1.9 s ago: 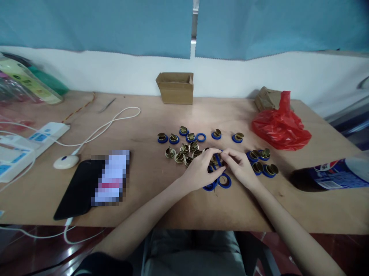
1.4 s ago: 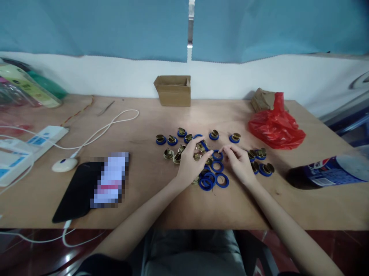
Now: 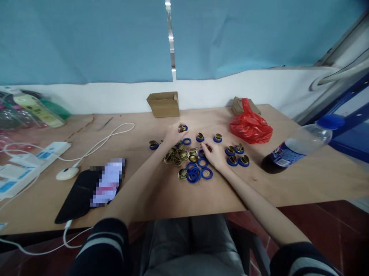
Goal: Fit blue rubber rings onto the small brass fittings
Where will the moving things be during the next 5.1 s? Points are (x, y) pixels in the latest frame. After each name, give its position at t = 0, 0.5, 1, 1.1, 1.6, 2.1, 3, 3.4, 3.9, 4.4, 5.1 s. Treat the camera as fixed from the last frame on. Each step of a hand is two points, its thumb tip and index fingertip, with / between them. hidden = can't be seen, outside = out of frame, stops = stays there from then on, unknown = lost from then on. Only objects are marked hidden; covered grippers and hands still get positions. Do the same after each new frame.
blue rubber ring: (202, 153) (202, 153) (202, 153) (202, 153) (202, 152) (204, 150) (193, 146) stops
left hand: (186, 132)/(185, 127) (185, 134)/(184, 130) (187, 151)/(189, 148) (192, 152)/(196, 148) (191, 155)/(196, 150) (186, 150)/(185, 141) (192, 154)/(191, 145) (187, 152)/(187, 143) (188, 154)/(188, 144) (189, 154)/(192, 145) (191, 155)/(192, 144)
right hand: (202, 144)/(200, 147) (209, 141)/(208, 145) (198, 150)/(194, 149) (200, 149)/(196, 150) (204, 152)/(203, 149) (207, 150)/(206, 148) (194, 150)/(197, 152) (192, 150)/(195, 151) (194, 149)/(195, 151) stops

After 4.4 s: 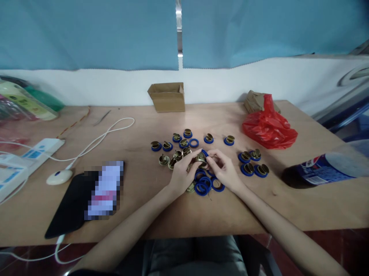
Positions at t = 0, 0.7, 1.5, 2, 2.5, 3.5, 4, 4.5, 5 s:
blue rubber ring: (204, 154) (203, 156) (202, 156) (201, 158) (201, 159) (203, 158) (203, 157) (202, 159) (201, 162)
left hand: (198, 160)/(202, 150) (201, 162)/(202, 150) (201, 163)/(200, 153) (202, 163)/(202, 156) (202, 163)/(202, 157) (203, 164)/(202, 156) (202, 163)/(202, 154) (205, 165)/(197, 159) (206, 167)/(196, 164)

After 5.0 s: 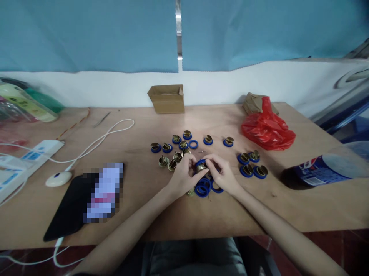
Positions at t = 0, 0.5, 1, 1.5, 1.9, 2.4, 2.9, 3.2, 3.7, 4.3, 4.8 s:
left hand: (205, 169)/(196, 165) (206, 170)/(196, 168) (207, 170)/(196, 169) (206, 169)/(196, 170) (205, 169)/(196, 171) (205, 170)/(196, 171) (205, 169)/(199, 173) (203, 167)/(197, 172) (197, 163)/(194, 167) stops

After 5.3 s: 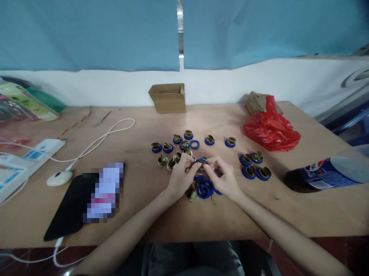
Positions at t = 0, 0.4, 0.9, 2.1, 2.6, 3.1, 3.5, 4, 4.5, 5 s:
left hand: (198, 163)/(192, 167) (199, 163)/(193, 167) (198, 162)/(192, 166) (197, 162)/(193, 165) (198, 163)/(194, 165) (201, 164)/(202, 162) stops

